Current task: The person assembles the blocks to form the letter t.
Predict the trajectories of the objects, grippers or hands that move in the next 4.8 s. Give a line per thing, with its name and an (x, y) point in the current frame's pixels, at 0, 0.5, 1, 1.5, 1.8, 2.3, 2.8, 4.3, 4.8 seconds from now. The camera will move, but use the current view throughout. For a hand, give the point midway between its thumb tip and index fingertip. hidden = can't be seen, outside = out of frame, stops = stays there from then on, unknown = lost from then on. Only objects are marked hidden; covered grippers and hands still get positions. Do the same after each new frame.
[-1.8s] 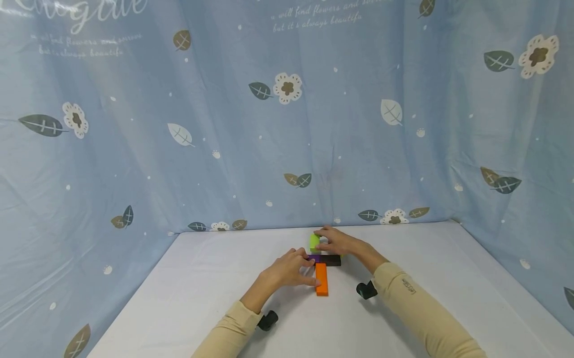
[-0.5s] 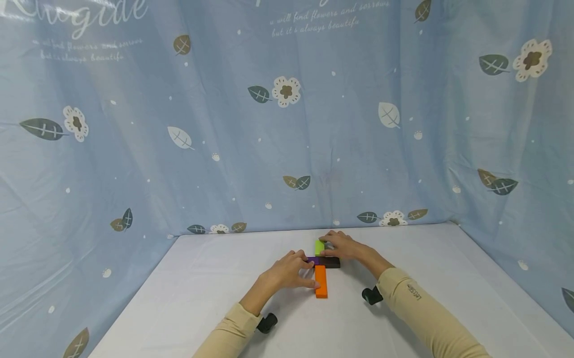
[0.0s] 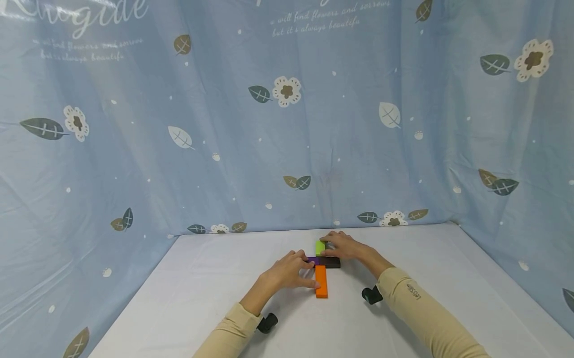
right hand: (319, 250) (319, 251) (319, 251) (319, 251) (319, 251) (319, 251) (319, 251) (334, 248) (340, 249)

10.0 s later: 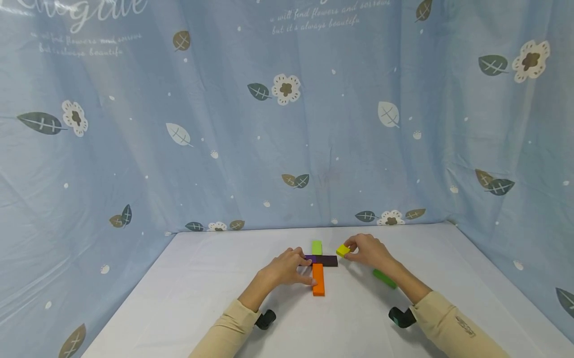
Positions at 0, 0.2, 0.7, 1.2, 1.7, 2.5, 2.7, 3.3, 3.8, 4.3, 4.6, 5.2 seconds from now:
small yellow block: (343, 251) (343, 252) (343, 255) (342, 261) (342, 266) (336, 277) (336, 280) (333, 289) (331, 295) (329, 298) (328, 300) (326, 303)
right hand: (344, 255) (344, 257) (344, 260) (344, 266) (343, 271) (338, 283) (337, 286) (333, 295) (331, 301) (330, 305) (328, 307) (327, 310)

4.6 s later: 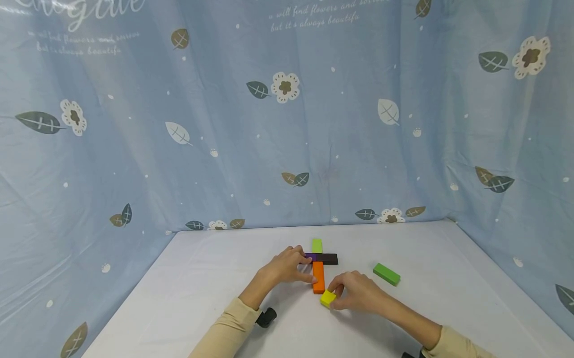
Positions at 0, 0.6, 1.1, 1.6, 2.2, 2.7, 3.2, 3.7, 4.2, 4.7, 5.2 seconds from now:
right hand: (328, 305) (327, 308) (325, 307) (325, 306) (324, 306) (324, 306) (325, 308) (332, 306) (336, 294) (354, 285) (370, 277)

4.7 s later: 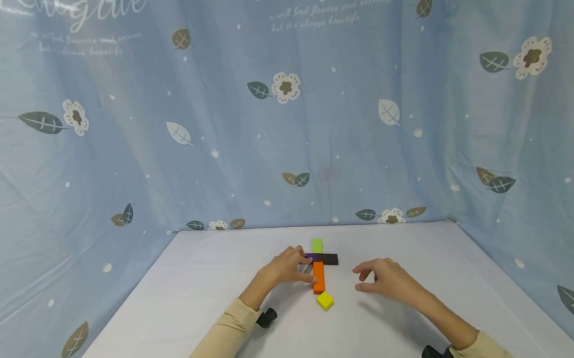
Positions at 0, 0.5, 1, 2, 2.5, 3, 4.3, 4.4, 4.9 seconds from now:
right hand: (355, 285) (370, 278) (380, 274) (388, 277) (386, 278) (386, 278) (386, 277) (386, 276) (381, 276)

